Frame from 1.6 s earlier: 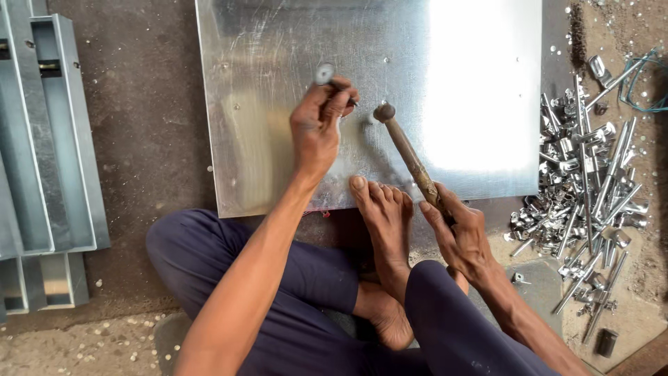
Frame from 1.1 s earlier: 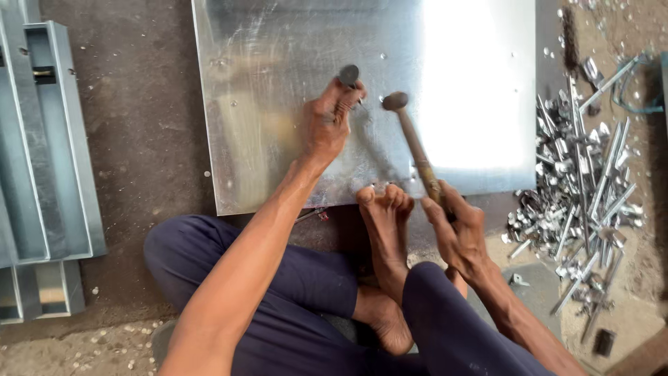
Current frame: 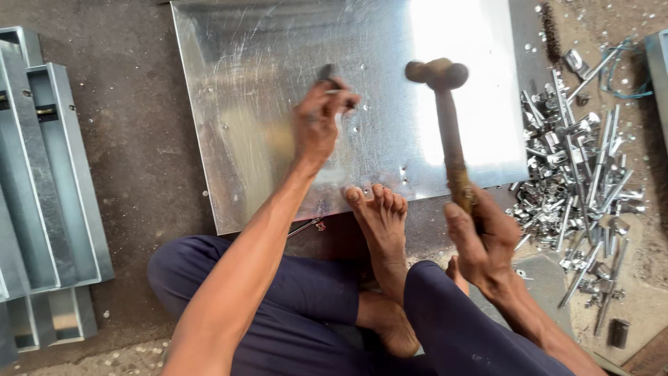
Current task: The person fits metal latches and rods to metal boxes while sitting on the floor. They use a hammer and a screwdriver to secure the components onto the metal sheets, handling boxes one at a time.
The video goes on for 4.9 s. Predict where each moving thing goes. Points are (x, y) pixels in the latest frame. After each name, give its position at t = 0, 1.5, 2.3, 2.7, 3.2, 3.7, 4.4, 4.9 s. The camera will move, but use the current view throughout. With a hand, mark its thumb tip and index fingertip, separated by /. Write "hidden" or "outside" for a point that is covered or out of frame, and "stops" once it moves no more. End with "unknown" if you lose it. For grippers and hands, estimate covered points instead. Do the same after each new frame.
galvanized metal door panel: (353, 96) (353, 96) (353, 96) (340, 64) (359, 79) stops
wooden-handled hammer: (453, 146) (488, 176) (460, 319) (496, 260) stops
round-headed steel punch: (336, 84) (373, 107) (344, 265) stops
latch rod with hasp: (305, 227) (305, 227) (305, 227) (337, 221) (346, 223) (327, 222) (352, 206) (351, 207)
small metal latch bracket: hidden hidden hidden (352, 204) (332, 218) (276, 232) (298, 196) (274, 199)
left hand: (347, 91)/(356, 93) (369, 116)/(372, 102) (319, 227)/(315, 207) (326, 218)/(305, 183) (326, 227)/(324, 205) (273, 236)/(280, 207) (283, 207)/(292, 196) (273, 202)/(267, 187)
right hand: (450, 203)/(450, 181) (448, 204)/(453, 175) (469, 190)/(459, 184) (481, 195)/(474, 185) (373, 210)/(368, 201) (404, 207)/(394, 193) (402, 204)/(393, 189) (401, 200)/(390, 187)

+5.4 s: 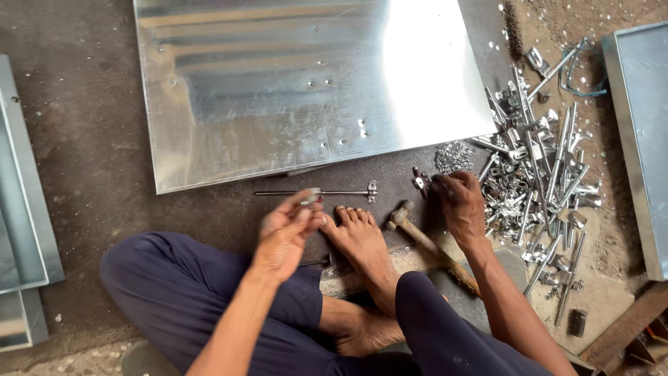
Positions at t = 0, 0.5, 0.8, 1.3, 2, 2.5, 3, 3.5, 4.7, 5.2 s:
galvanized metal door panel: (311, 73) (311, 73) (311, 73) (311, 73) (311, 73) (311, 73) (311, 73) (294, 76) (544, 31) (430, 80)
small metal latch bracket: (311, 196) (359, 190) (370, 187) (371, 189) (367, 197) (350, 172) (340, 145) (332, 147) hidden hidden
left hand: (306, 215)/(309, 196) (358, 207)/(360, 199) (370, 202)/(369, 188) (373, 208)/(372, 195) (357, 211)/(358, 198) (337, 179)/(337, 188) (324, 142)/(325, 138) (204, 178)/(202, 175) (359, 234)/(398, 238) (298, 199)/(296, 208)
right hand: (440, 189)/(442, 180) (443, 171)/(444, 171) (408, 194)/(404, 197) (381, 208)/(377, 205) (375, 199)/(373, 192) (360, 172)/(364, 160) (353, 141)/(352, 134) (330, 178)/(333, 157) (560, 154)/(595, 143) (474, 136)/(470, 138)

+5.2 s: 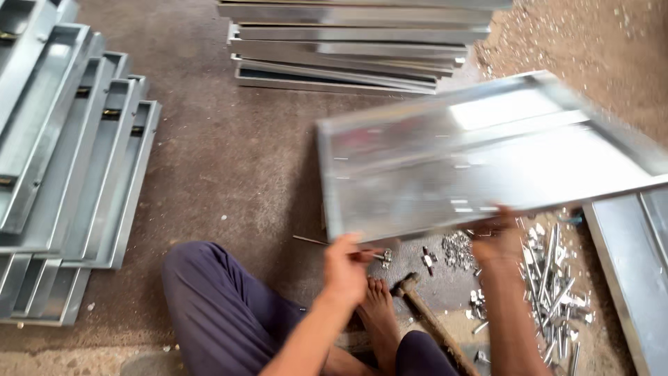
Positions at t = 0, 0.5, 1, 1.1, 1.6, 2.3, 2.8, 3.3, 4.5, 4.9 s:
galvanized metal door panel: (470, 155) (370, 149) (371, 141) (368, 137) (357, 137) (348, 152) (349, 142) (356, 135) (353, 139) (371, 147)
wooden-handled hammer: (433, 322) (433, 322) (433, 322) (433, 322) (433, 322) (433, 322) (454, 298) (422, 235) (544, 279) (445, 179)
left hand: (354, 233)/(350, 241) (378, 213)/(383, 223) (368, 193)/(375, 197) (368, 186)/(373, 190) (362, 189)/(356, 198) (365, 231)/(365, 231) (363, 225)/(355, 214) (367, 218)/(357, 205) (366, 222)/(351, 206) (350, 207)/(347, 206)
right hand: (497, 211)/(494, 211) (410, 217)/(396, 214) (395, 223)/(400, 212) (381, 233)/(401, 199) (387, 212)/(391, 213) (443, 227)/(445, 225) (454, 316)/(461, 308) (428, 270)/(428, 263) (480, 283)/(460, 277) (429, 221)/(448, 222)

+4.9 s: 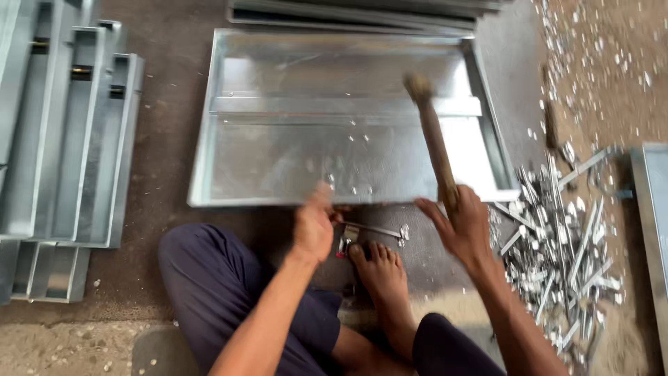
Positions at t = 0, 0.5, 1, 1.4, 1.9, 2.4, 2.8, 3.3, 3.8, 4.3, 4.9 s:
galvanized metal door panel: (350, 117) (356, 100) (377, 94) (377, 86) (382, 101) (383, 122) (400, 107) stops
wooden-handled hammer: (438, 157) (456, 150) (416, 199) (437, 189) (435, 207) (460, 264) (462, 256) stops
small metal latch bracket: (442, 227) (442, 227) (442, 227) (442, 227) (442, 227) (442, 227) (457, 231) (432, 231) (433, 229) (442, 237) (436, 226)
left hand: (327, 187)/(325, 184) (361, 188)/(361, 193) (358, 190)/(345, 174) (359, 191)/(340, 171) (357, 187)/(335, 165) (352, 200)/(342, 206) (459, 228)/(468, 217) (430, 233)/(433, 225) (429, 233)/(431, 221) (438, 235)/(444, 227) (431, 235)/(437, 220)
right hand: (418, 202)/(439, 202) (434, 184)/(442, 184) (431, 255)/(425, 265) (434, 239)/(428, 254) (442, 252)/(435, 246) (456, 304)/(459, 308) (484, 246)/(489, 239) (473, 232)/(474, 227) (446, 240)/(448, 237) (447, 250)/(441, 245) (442, 241)/(441, 237)

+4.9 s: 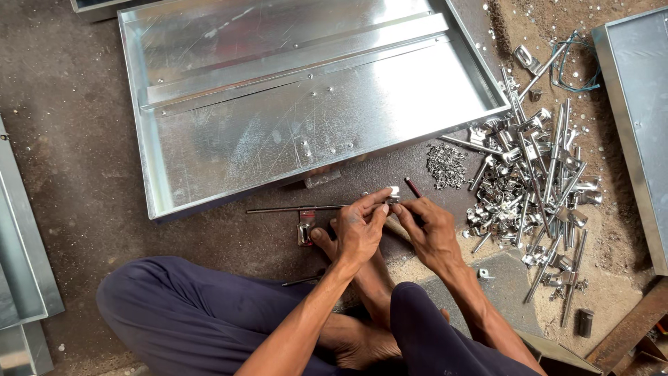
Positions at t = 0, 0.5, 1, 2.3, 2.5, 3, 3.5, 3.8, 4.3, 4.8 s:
galvanized metal door panel: (308, 77) (308, 77) (308, 77) outside outside (313, 124) (317, 107) (310, 104) stops
small metal latch bracket: (392, 195) (387, 206) (375, 213) outside outside hidden hidden hidden hidden hidden
left hand: (386, 207)/(390, 189) (385, 215)/(386, 198) (374, 219)/(375, 187) outside outside (282, 198)/(286, 187) (285, 197)/(289, 200) (286, 197)/(286, 202) (288, 197)/(290, 200) (294, 191)/(291, 195)
right hand: (399, 211)/(399, 206) (409, 210)/(408, 205) (388, 216)/(390, 203) (245, 6)/outside (249, 14)/outside (350, 169)/(361, 191) (338, 187)/(328, 184) (338, 186)/(336, 186) (340, 186)/(341, 190) (340, 182)/(342, 186)

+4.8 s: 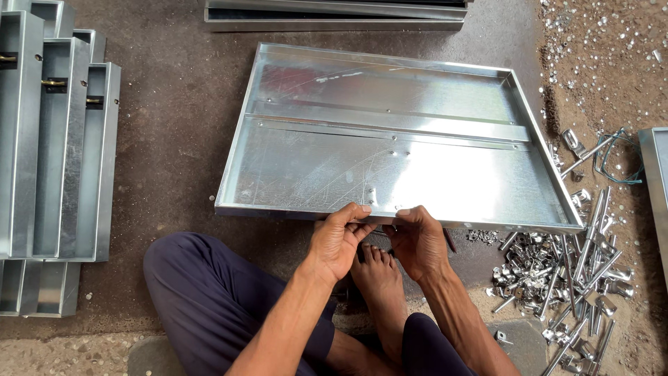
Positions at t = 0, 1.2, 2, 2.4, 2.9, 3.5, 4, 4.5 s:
galvanized metal door panel: (391, 138) (372, 129) (389, 131) (384, 130) (387, 130) (393, 144) (390, 114) (388, 130)
wooden-handled hammer: (450, 263) (450, 263) (391, 221) (380, 217) (519, 317) (423, 299) stops
left hand: (362, 209)/(357, 213) (352, 222)/(353, 219) (353, 218)/(347, 208) (352, 217)/(347, 208) (357, 223)/(351, 216) (360, 217)/(360, 214) (350, 169)/(355, 170) (349, 209)/(361, 210)
right hand: (404, 212)/(404, 216) (423, 253)/(438, 241) (417, 273)/(413, 282) (426, 263)/(423, 277) (429, 289)/(432, 282) (440, 295)/(452, 275) (350, 230)/(357, 207) (405, 217)/(405, 203)

